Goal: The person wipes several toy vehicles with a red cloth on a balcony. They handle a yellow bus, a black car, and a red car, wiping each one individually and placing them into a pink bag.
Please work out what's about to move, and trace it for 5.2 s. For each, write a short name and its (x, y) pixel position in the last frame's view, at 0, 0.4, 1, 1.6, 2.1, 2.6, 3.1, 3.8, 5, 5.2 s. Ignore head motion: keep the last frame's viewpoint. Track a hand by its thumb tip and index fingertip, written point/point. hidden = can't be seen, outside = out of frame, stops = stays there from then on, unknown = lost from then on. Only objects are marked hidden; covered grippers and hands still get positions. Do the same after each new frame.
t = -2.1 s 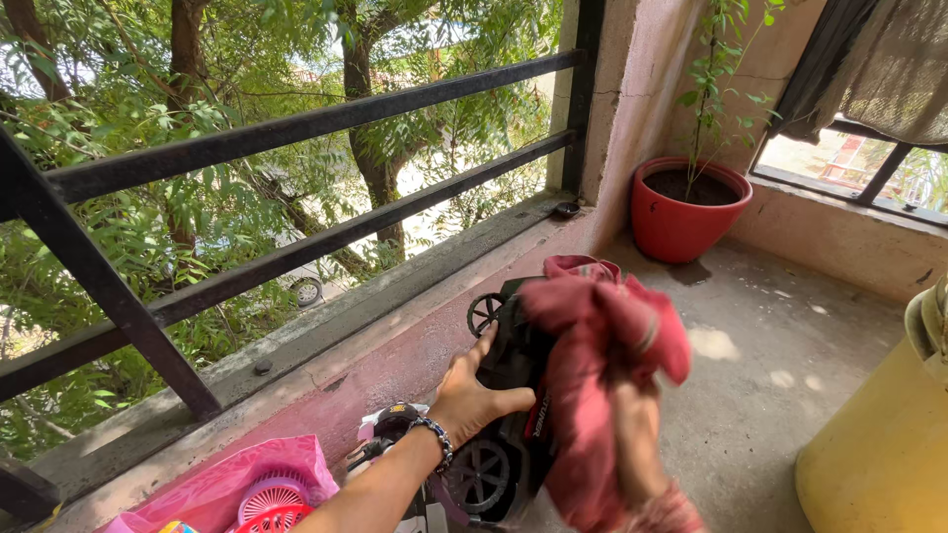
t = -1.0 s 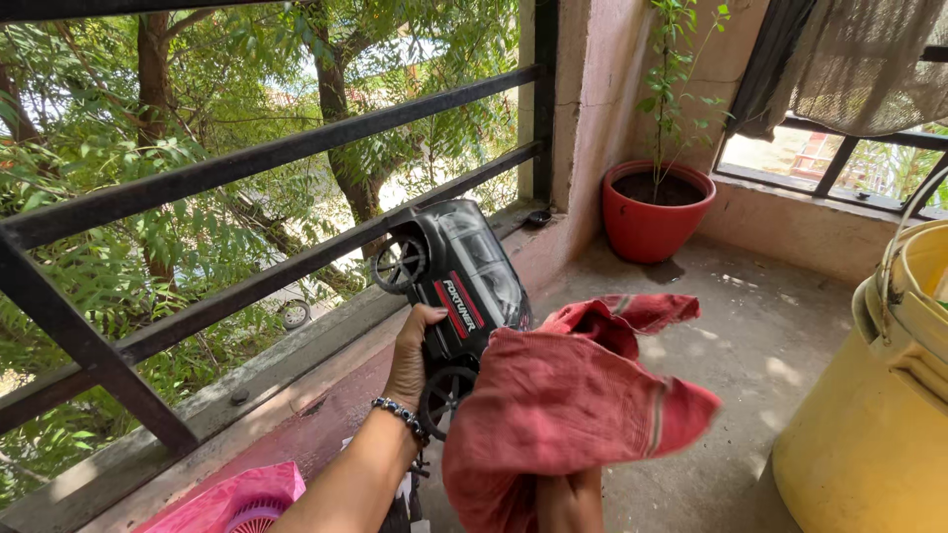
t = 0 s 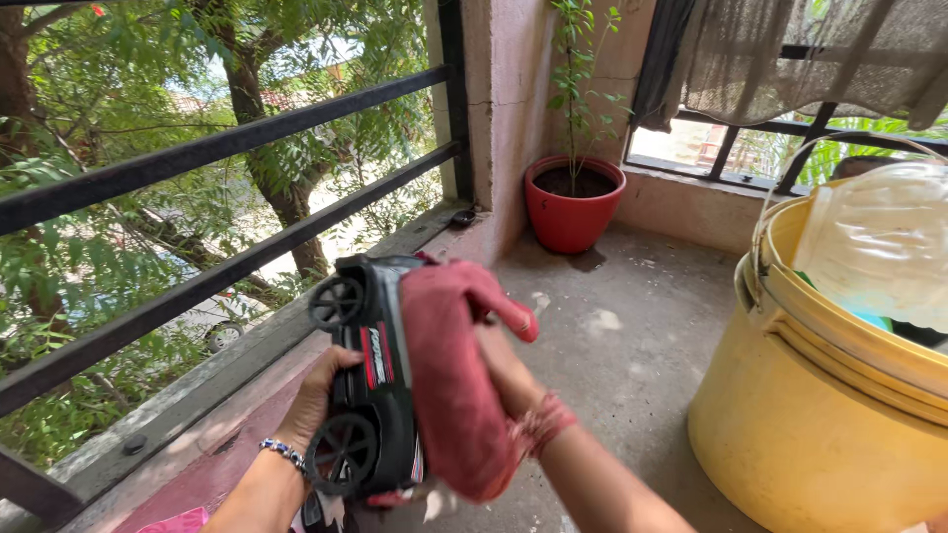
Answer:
black toy SUV: (370, 378) (382, 430) (437, 335) (369, 395) (404, 363) (427, 374) (421, 344) (401, 349) (222, 319) (150, 347)
red cloth: (459, 370) (448, 356) (570, 379) (476, 382) (514, 394) (521, 399) (495, 409) (503, 375) (351, 443) (233, 504)
left hand: (353, 356)/(378, 373) (378, 355)/(400, 376) (394, 280)/(426, 296) (387, 413)/(363, 346) (370, 358)/(375, 334) (389, 394)/(420, 356) (393, 367)/(421, 342) (401, 398)/(391, 323) (214, 441)/(227, 372) (180, 470)/(148, 371)
right hand: (476, 341)/(477, 313) (463, 317)/(453, 309) (487, 319)/(474, 297) (480, 389)/(472, 362) (478, 408)/(465, 380) (491, 399)/(477, 372) (486, 446)/(478, 414) (499, 387)/(491, 362) (335, 301)/(351, 250) (254, 474)/(248, 328)

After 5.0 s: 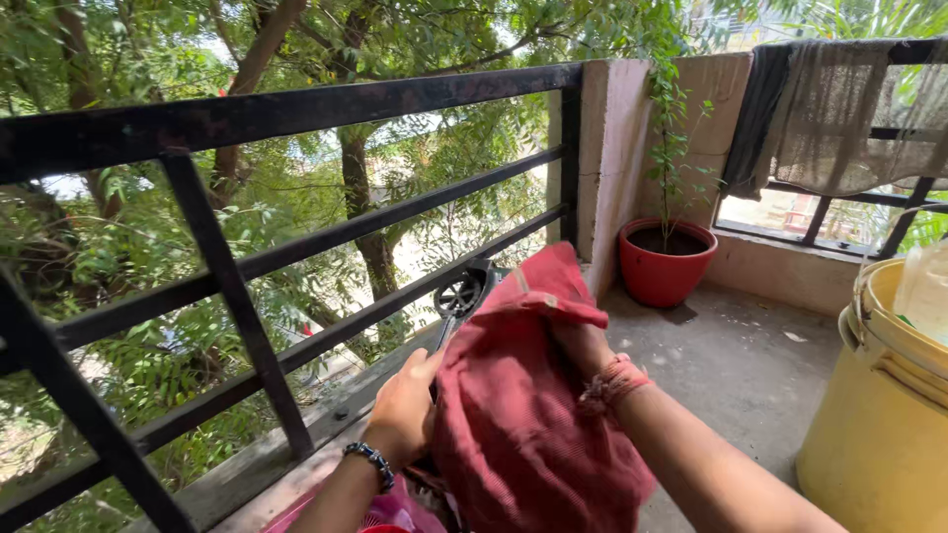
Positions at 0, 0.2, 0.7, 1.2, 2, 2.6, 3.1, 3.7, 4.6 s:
black toy SUV: (462, 308) (431, 317) (371, 344) (354, 336) (411, 369) (388, 397) (428, 334) (491, 235) (490, 255)
red cloth: (526, 407) (493, 405) (467, 394) (412, 380) (480, 382) (472, 440) (500, 314) (553, 328) (537, 312)
left hand: (455, 382)/(457, 344) (442, 393)/(424, 333) (388, 427)/(368, 359) (374, 405)/(343, 360) (427, 421)/(386, 367) (392, 433)/(347, 402) (463, 386)/(438, 350) (495, 316)/(452, 229) (504, 318)/(487, 285)
right hand: (526, 307)/(532, 276) (501, 394)/(513, 304) (429, 319)/(419, 292) (407, 367)/(403, 324) (472, 353)/(460, 331) (460, 445)/(462, 423) (462, 293)/(459, 233) (510, 274)/(520, 218) (549, 208)/(544, 173)

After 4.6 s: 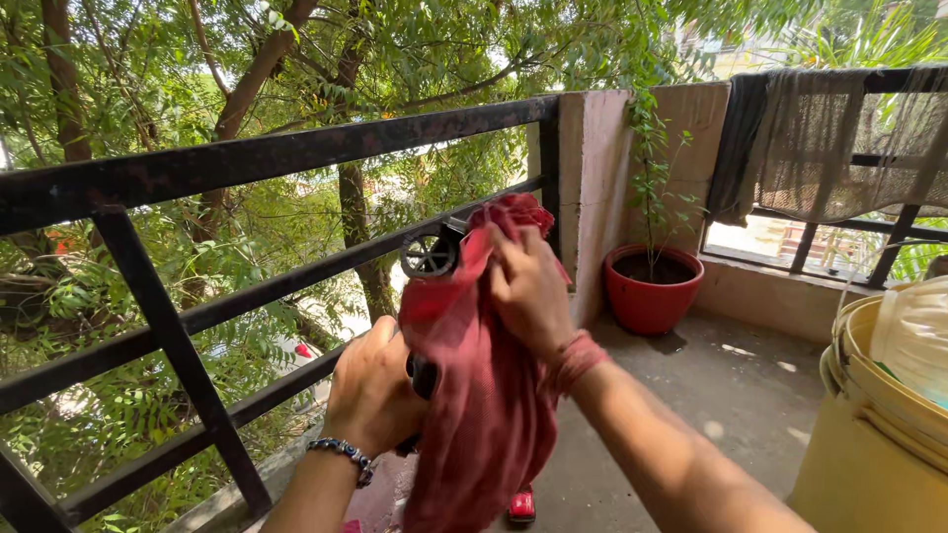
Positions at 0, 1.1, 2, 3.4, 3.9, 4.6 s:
black toy SUV: (430, 311) (428, 329) (441, 335) (432, 326) (407, 342) (426, 328)
red cloth: (481, 370) (526, 433) (516, 410) (495, 366) (539, 410) (512, 481)
left hand: (444, 379)/(426, 344) (386, 346)/(398, 309) (442, 355)/(442, 356) (393, 321)/(431, 333) (365, 336)/(388, 351) (396, 335)/(415, 330)
right hand: (493, 259)/(488, 223) (522, 369)/(496, 356) (483, 423)/(501, 371) (499, 402)/(490, 329) (569, 396)/(560, 354) (463, 389)/(476, 347)

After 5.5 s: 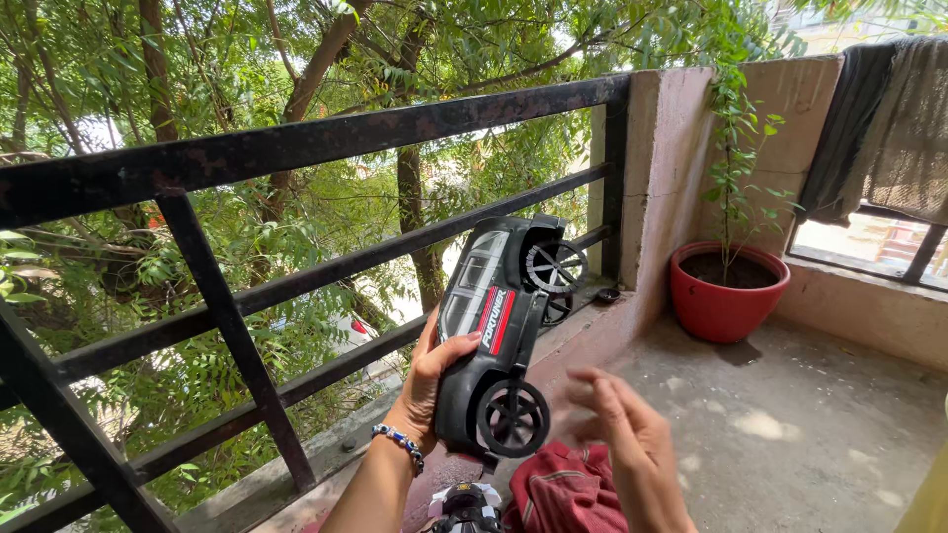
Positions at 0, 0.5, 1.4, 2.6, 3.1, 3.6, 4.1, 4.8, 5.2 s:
black toy SUV: (496, 338) (480, 332) (496, 360) (490, 373) (460, 424) (452, 420) (409, 445) (423, 447) (346, 513)
left hand: (471, 336)/(473, 294) (449, 334)/(457, 316) (462, 358)/(471, 317) (454, 367)/(463, 337) (450, 432)/(414, 360) (447, 501)/(428, 394) outside/(311, 471) outside outside
right hand: (604, 384)/(590, 378) (620, 392)/(594, 376) (702, 329)/(687, 308) (648, 329)/(613, 358) (508, 418)/(516, 407) (460, 430)/(460, 446) (425, 463)/(425, 437) (438, 484)/(441, 446) outside/(377, 478)

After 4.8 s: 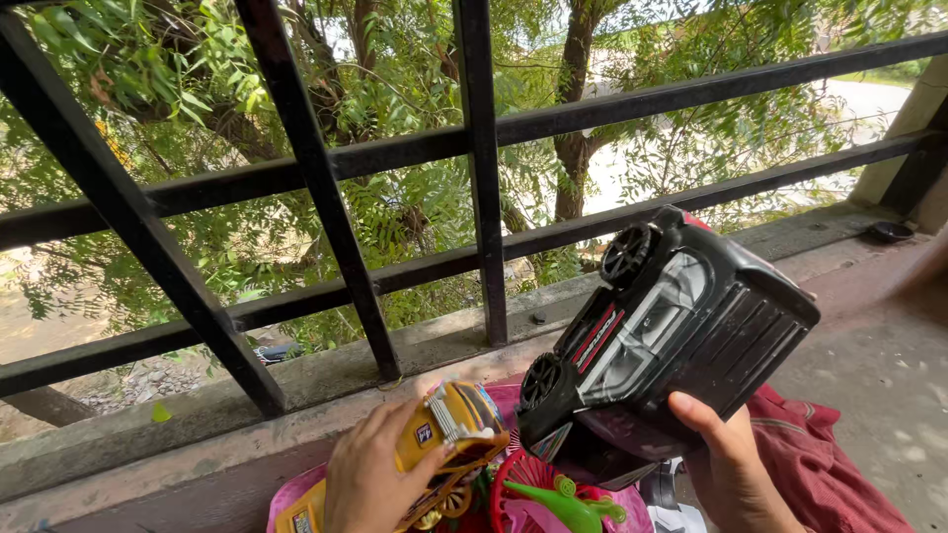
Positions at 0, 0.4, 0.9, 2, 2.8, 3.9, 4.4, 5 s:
black toy SUV: (659, 352) (568, 387) (480, 440) outside (461, 527) (433, 525) (424, 524) outside
yellow toy bus: (415, 459) (388, 483) (371, 490) stops
pink bag: (459, 496) (459, 496) (459, 496) (459, 496) (459, 496) outside outside outside
left hand: (446, 451)/(414, 391) (488, 527)/(474, 510) outside outside (380, 504)/(388, 448) outside outside outside
right hand: (683, 399)/(673, 358) (592, 487)/(604, 366) outside/(511, 371) outside/(421, 514) outside/(426, 482) outside/(371, 516) outside outside

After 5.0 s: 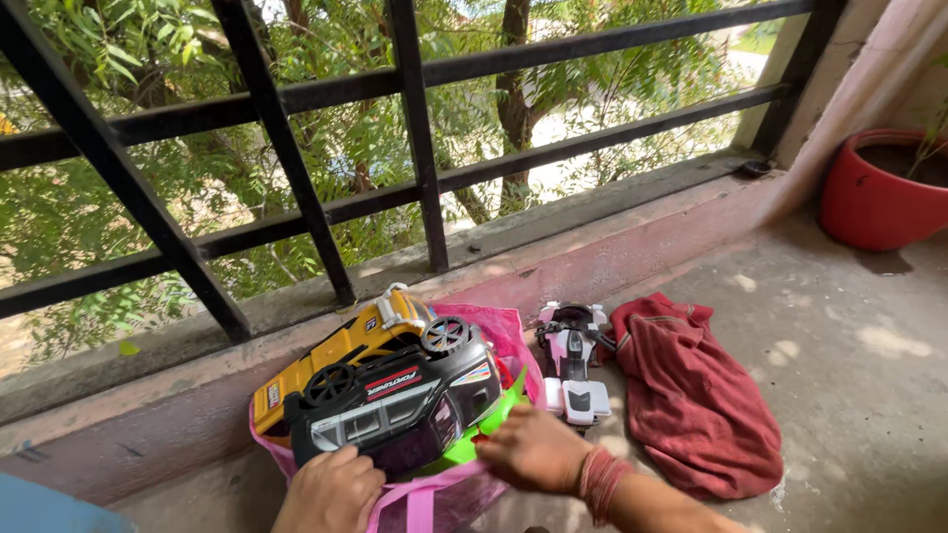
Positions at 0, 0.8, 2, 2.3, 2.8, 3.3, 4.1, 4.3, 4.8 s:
left hand: (377, 494)/(377, 483) (399, 472)/(397, 356) (472, 434)/(474, 356) (478, 434)/(484, 350) (485, 439)/(486, 335) (481, 445)/(494, 341) (483, 444)/(498, 348) (482, 446)/(498, 348) (490, 455)/(491, 348)
right hand: (492, 470)/(492, 457) (499, 492)/(510, 478) (520, 456)/(514, 451) (516, 458)/(513, 452) (518, 460)/(525, 448) (502, 382)/(485, 391) (497, 389)/(479, 396) stops

